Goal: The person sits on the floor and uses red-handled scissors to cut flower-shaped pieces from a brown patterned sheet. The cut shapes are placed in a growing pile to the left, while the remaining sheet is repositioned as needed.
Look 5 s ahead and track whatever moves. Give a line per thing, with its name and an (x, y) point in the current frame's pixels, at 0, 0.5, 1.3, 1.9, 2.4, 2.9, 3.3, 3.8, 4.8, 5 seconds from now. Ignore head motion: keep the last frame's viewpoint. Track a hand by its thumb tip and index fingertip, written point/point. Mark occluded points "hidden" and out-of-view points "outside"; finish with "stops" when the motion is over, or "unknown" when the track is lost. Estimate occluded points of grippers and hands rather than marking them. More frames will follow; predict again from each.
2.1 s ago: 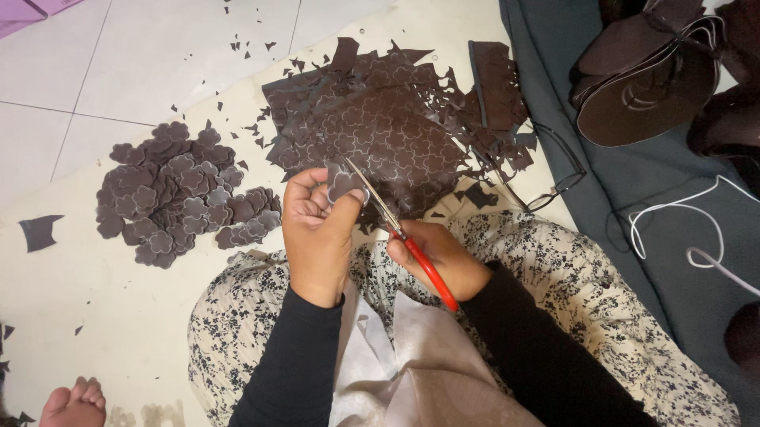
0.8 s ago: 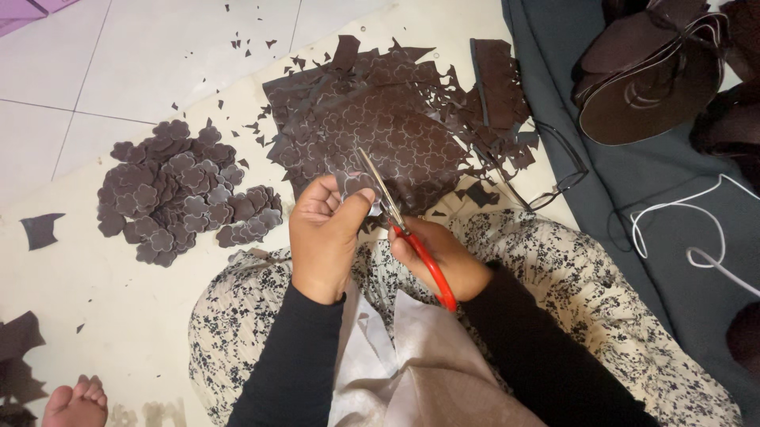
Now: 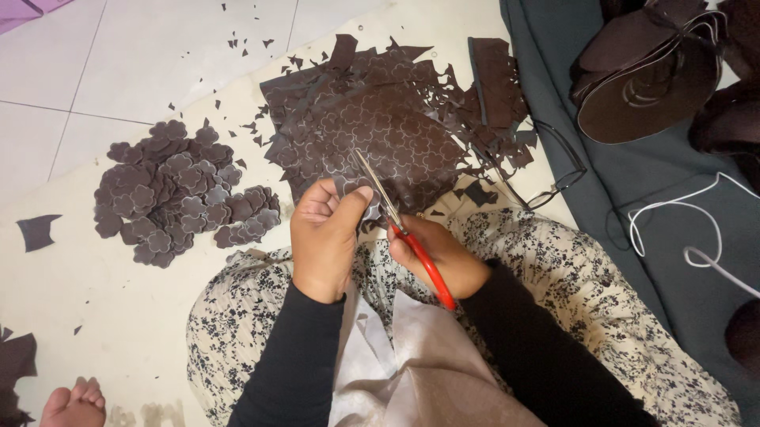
red-handled scissors: (400, 228) (402, 231) (428, 199) (442, 184) (393, 225) (398, 224) stops
small brown flower cutouts: (356, 192) (349, 195) (356, 196) (378, 190) (347, 176) (353, 179) (351, 178) (342, 182) stops
left hand: (361, 191)/(361, 183) (355, 194)/(355, 187) (364, 204)/(366, 192) (378, 195)/(384, 197) (347, 180)/(353, 179) (354, 183)/(358, 186) (351, 182)/(357, 181) (344, 184)/(347, 189) (348, 184)/(344, 204) (348, 185)/(343, 205)
right hand: (388, 245)/(395, 248) (390, 242)/(400, 254) (403, 215)/(403, 224) (409, 195)/(404, 210) (374, 247)/(382, 243) (386, 226)/(386, 245) (388, 229)/(392, 250) (389, 237)/(400, 252) stops

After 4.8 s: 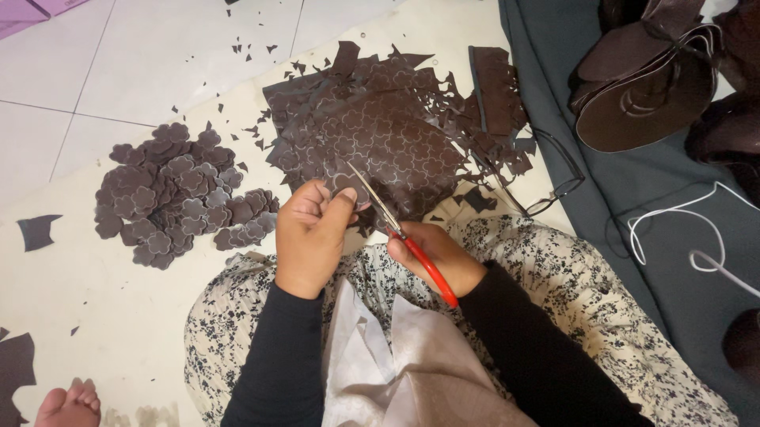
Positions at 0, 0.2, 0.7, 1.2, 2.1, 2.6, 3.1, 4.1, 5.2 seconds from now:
red-handled scissors: (400, 234) (401, 234) (399, 232) (404, 226) (402, 226) (402, 226) (401, 223) (417, 185) (387, 241)
small brown flower cutouts: (347, 190) (348, 191) (353, 190) (360, 185) (360, 185) (361, 190) (362, 194) (368, 194) (329, 179)
left hand: (349, 192)/(344, 212) (349, 193)/(344, 213) (353, 195)/(350, 211) (363, 191)/(368, 202) (362, 194)/(366, 201) (361, 197)/(366, 198) (363, 198)/(365, 203) (370, 198)/(370, 193) (334, 190)/(338, 195)
right hand: (390, 245)/(403, 258) (391, 244)/(404, 259) (391, 245)/(400, 258) (394, 233)/(398, 253) (388, 232)/(398, 252) (390, 230)/(401, 255) (393, 233)/(401, 253) (397, 192)/(397, 210) (368, 266)/(370, 261)

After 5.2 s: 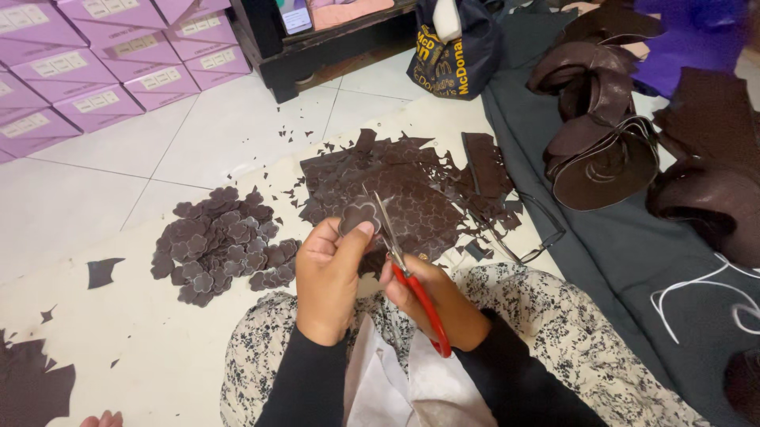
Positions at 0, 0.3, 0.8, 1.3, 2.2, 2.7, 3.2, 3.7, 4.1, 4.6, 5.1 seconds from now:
small brown flower cutouts: (360, 219) (363, 224) (364, 226) (355, 227) (354, 233) (354, 234) (360, 236) (368, 237) (374, 233) (370, 231) (368, 241)
left hand: (364, 227)/(365, 232) (366, 232)/(370, 236) (367, 235)/(372, 237) (360, 236)/(363, 238) (361, 241)/(366, 243) (359, 241)/(366, 245) (364, 239)/(363, 235) (372, 241)/(367, 236) stops
right hand: (388, 287)/(388, 288) (393, 282)/(392, 291) (395, 280)/(399, 292) (397, 287)/(400, 297) (394, 290)/(400, 300) (396, 291)/(401, 303) (397, 289)/(398, 299) (399, 284)/(400, 297) (392, 278)/(396, 288) stops

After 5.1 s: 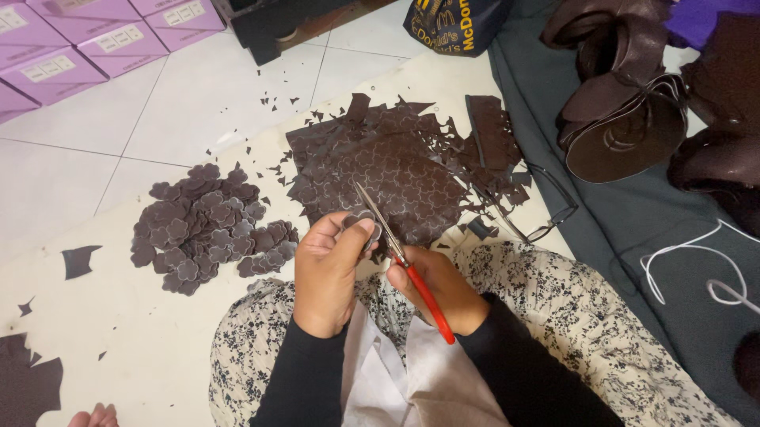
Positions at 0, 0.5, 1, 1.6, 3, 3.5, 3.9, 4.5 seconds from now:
right hand: (389, 272)/(389, 281) (391, 275)/(394, 285) (389, 273)/(394, 284) (394, 269)/(399, 276) (391, 287)/(407, 282) (390, 273)/(400, 284) stops

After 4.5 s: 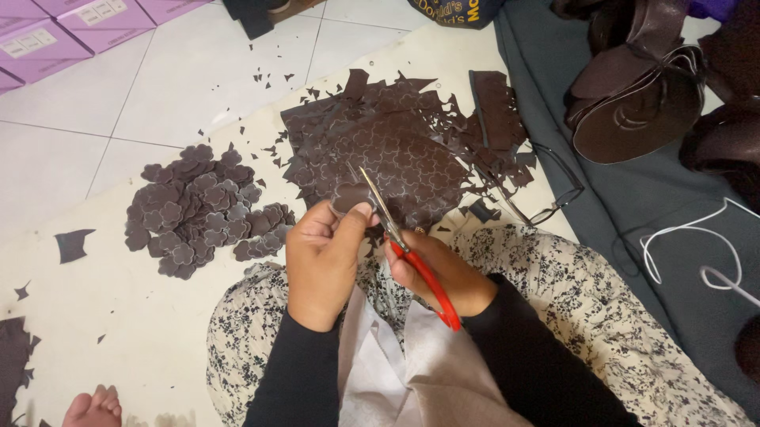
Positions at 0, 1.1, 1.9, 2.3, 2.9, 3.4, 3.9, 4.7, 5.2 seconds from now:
red-handled scissors: (403, 246) (406, 253) (405, 239) (407, 240) (428, 221) (437, 234) (441, 227) (449, 226) (474, 227)
small brown flower cutouts: (354, 199) (344, 207) (365, 194) (368, 193) (347, 192) (258, 189) hidden hidden hidden
left hand: (361, 209)/(372, 208) (350, 215)/(362, 215) (367, 206)/(369, 206) (372, 200)/(372, 206) (351, 199)/(353, 191) (260, 181)/(250, 170) (348, 197)/(284, 182) (376, 228)/(363, 200) (352, 201)/(355, 184)
right hand: (392, 271)/(403, 271) (393, 267)/(410, 275) (394, 251)/(401, 264) (390, 247)/(402, 264) (405, 238)/(415, 245) (427, 250)/(443, 250) (432, 239)/(440, 234) (440, 239)/(449, 231) (480, 244)/(487, 244)

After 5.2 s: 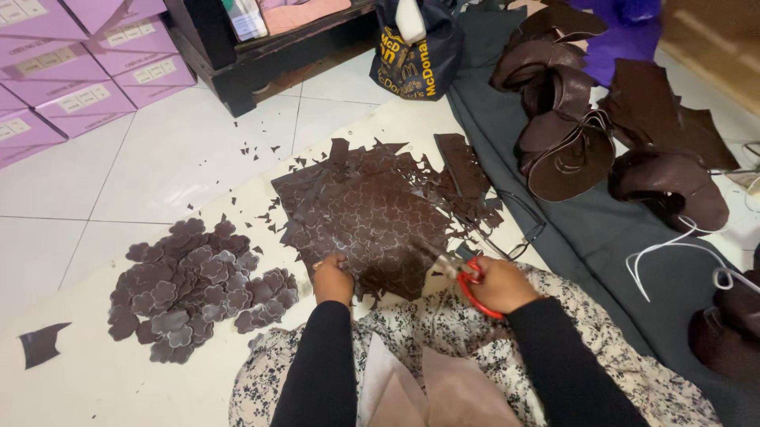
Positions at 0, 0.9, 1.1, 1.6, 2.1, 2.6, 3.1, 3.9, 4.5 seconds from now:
red-handled scissors: (458, 268) (577, 202) (513, 223) (439, 267) (428, 260) (426, 255) (423, 258) (413, 270) (415, 264)
left hand: (345, 258)/(346, 241) (355, 247)/(350, 236) (352, 240)/(340, 227) (309, 217)/(333, 211) (314, 236)/(347, 205) (312, 231)/(330, 234) (314, 224)/(354, 209) (343, 224)/(357, 222) (344, 218)/(340, 222)
right hand: (466, 283)/(471, 282) (585, 228)/(599, 212) (522, 239)/(529, 227) (423, 286)/(426, 286) (414, 273)/(427, 278) (409, 266)/(425, 273) (407, 270)/(419, 275) (398, 282)/(402, 287) (400, 275)/(409, 281)

